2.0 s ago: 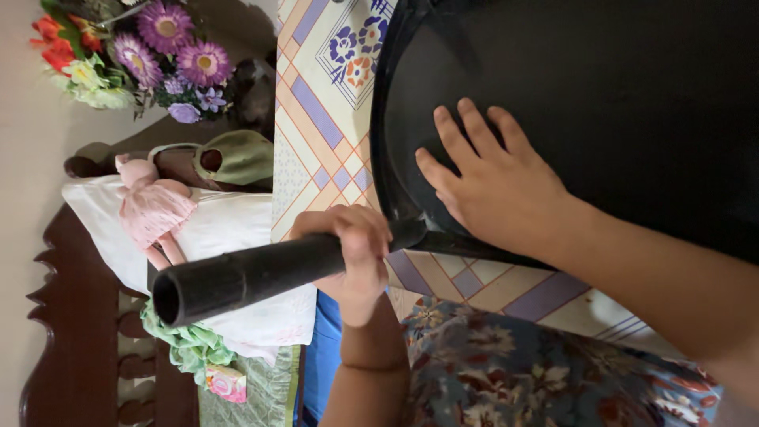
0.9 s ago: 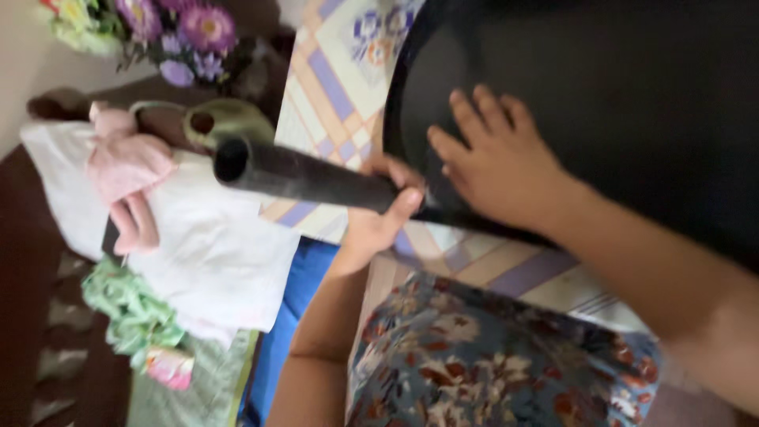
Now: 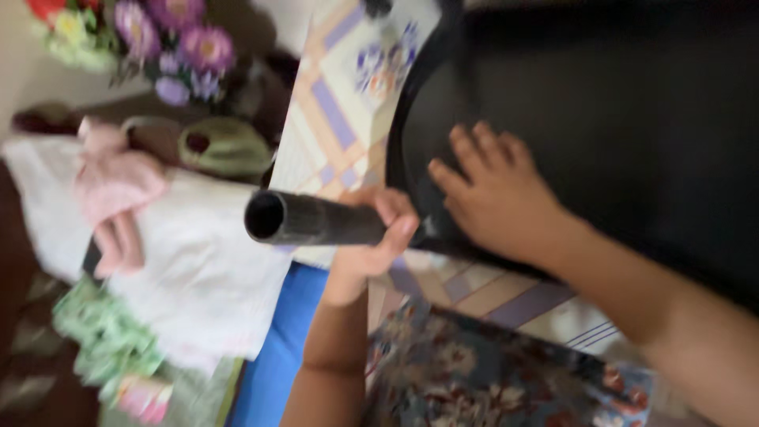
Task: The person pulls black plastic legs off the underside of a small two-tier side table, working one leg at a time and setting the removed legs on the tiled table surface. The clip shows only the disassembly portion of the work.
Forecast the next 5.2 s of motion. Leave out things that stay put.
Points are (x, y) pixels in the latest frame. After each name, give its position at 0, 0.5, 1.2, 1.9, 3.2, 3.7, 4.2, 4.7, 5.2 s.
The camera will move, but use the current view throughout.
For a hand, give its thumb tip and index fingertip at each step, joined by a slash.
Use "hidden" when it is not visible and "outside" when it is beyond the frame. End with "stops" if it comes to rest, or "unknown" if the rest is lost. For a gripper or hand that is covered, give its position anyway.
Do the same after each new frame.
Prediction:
black plastic tray with four legs: (605, 140) (605, 140) (605, 140) (592, 106) outside outside outside outside outside
black plastic tube leg: (332, 222) (311, 215) (334, 185) (316, 141) outside outside outside outside outside
left hand: (412, 216)/(387, 217) (392, 202)/(382, 211) (397, 185)/(389, 194) (388, 181)/(376, 168) outside (331, 29)/(271, 9) (337, 12)/outside (355, 14)/outside outside
right hand: (452, 204)/(437, 164) (432, 198)/(416, 157) (429, 190)/(410, 154) outside outside outside outside unknown

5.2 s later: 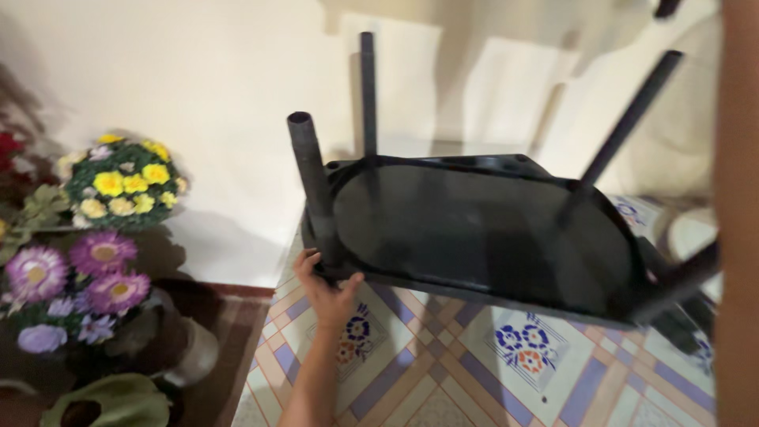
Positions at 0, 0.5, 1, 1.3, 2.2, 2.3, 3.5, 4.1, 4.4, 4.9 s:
black plastic tray with four legs: (478, 235) (518, 224) (485, 210) (486, 214) (549, 244) stops
black plastic tube leg: (315, 190) (422, 190) (409, 227) (408, 222) (535, 314) stops
black plastic tray with corner sockets: (657, 112) outside outside outside outside outside outside outside (561, 424) (561, 424)
left hand: (362, 275)/(315, 255) (449, 296)/(453, 259) (478, 248)/(463, 245) (478, 249)/(466, 247) outside/(525, 425) outside/(504, 415) (452, 400)/(472, 366) outside outside outside
right hand: (603, 66)/(630, 35) outside outside outside outside outside outside (712, 393)/(745, 389) (687, 378)/(712, 379) outside

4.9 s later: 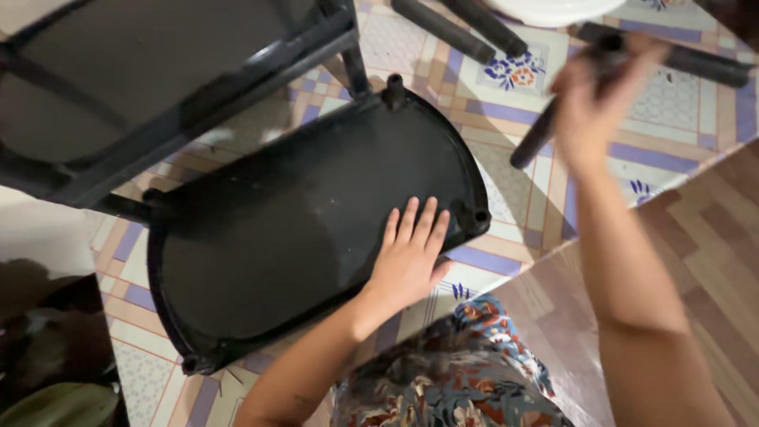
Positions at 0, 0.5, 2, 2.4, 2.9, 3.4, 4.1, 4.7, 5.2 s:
black plastic tube leg: (565, 107) (573, 120) (746, 257) (638, 216) (354, 167) (333, 169) (391, 163) (377, 174) (392, 165)
left hand: (450, 266)/(444, 214) (449, 261)/(442, 209) (448, 259)/(444, 204) (468, 245)/(453, 188) (461, 248)/(446, 183) stops
right hand: (576, 74)/(634, 35) (548, 122)/(563, 125) (743, 234)/outside (713, 199)/(660, 206) (484, 158)/(488, 168) (457, 185)/(468, 185) (475, 162)/(489, 167) (455, 216)/(469, 201) (460, 203)/(474, 187)

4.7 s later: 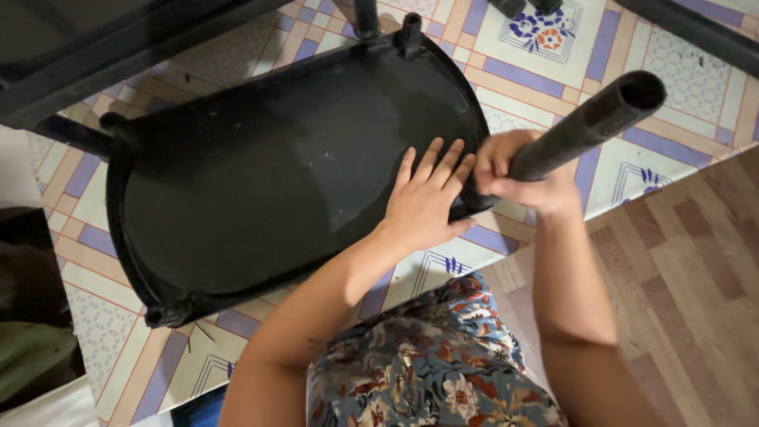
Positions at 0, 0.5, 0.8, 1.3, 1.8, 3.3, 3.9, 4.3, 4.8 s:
black plastic tube leg: (560, 142) (569, 140) (562, 135) (554, 141) (550, 144) (552, 128) (567, 139) (548, 119) (563, 138)
right hand: (482, 195)/(499, 181) (487, 182)/(506, 167) (496, 142)/(513, 150) (485, 160)/(500, 157) (482, 191)/(497, 177) (484, 172)/(505, 172) (504, 140)/(517, 150) (483, 146)/(502, 149) (491, 142)/(503, 158)

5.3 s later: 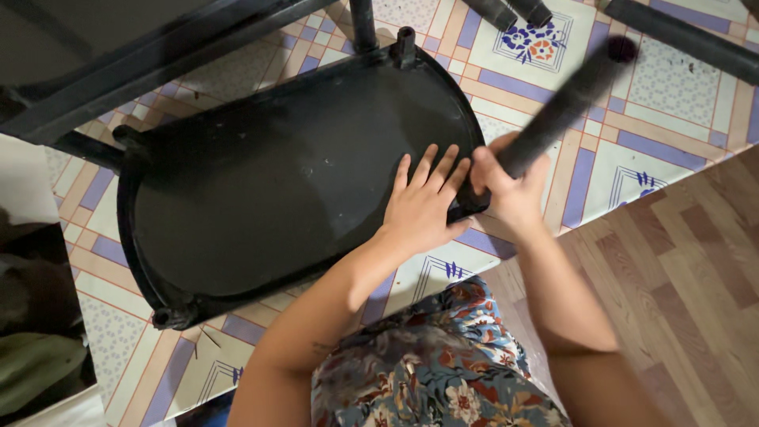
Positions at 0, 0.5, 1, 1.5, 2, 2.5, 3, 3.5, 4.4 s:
black plastic tube leg: (548, 125) (546, 125) (563, 131) (546, 137) (545, 126) (535, 125) (508, 127) (523, 150) (507, 137)
left hand: (466, 226)/(462, 159) (463, 226)/(461, 160) (464, 224)/(461, 159) (463, 225)/(460, 159) (463, 223)/(459, 160) (577, 168)/(521, 87) (545, 165)/(523, 165) (546, 189)/(528, 181) (542, 177)/(497, 142)
right hand: (478, 153)/(488, 160) (482, 138)/(496, 152) (502, 133)/(510, 140) (494, 137)/(508, 152) (492, 140)/(504, 145) (444, 85)/(447, 62) (449, 90)/(441, 63) (449, 95)/(440, 66) (450, 96)/(441, 65)

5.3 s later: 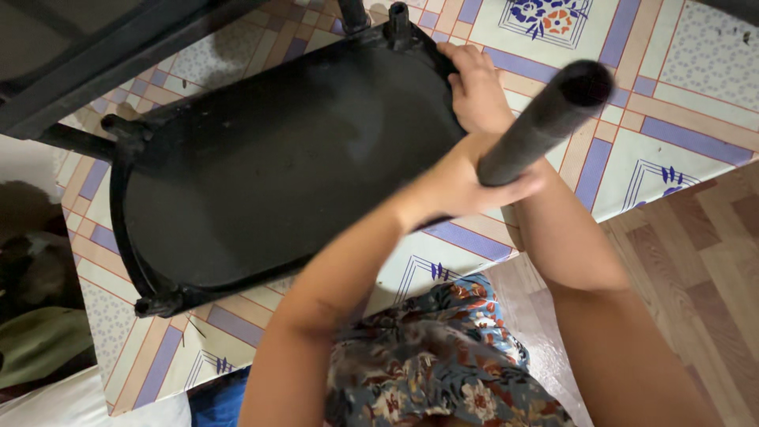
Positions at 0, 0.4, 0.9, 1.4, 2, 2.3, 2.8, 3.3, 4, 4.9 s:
black plastic tube leg: (524, 140) (513, 136) (516, 137) (495, 128) (561, 124) (561, 124) (557, 117) (547, 113) (571, 99) (540, 101)
left hand: (540, 186)/(530, 173) (526, 164)/(508, 155) (540, 183)/(500, 154) (532, 182)/(495, 141) (458, 224)/(442, 129) (456, 217)/(443, 141) (464, 214)/(464, 146) (465, 210)/(464, 141) stops
right hand: (454, 82)/(441, 47) (453, 81)/(442, 47) (452, 81)/(439, 47) (451, 83)/(438, 51) (466, 58)/(480, 15) (557, 70)/outside (455, 173)/(475, 152) (436, 175)/(451, 158) (474, 107)/(492, 106) (454, 153)/(476, 157)

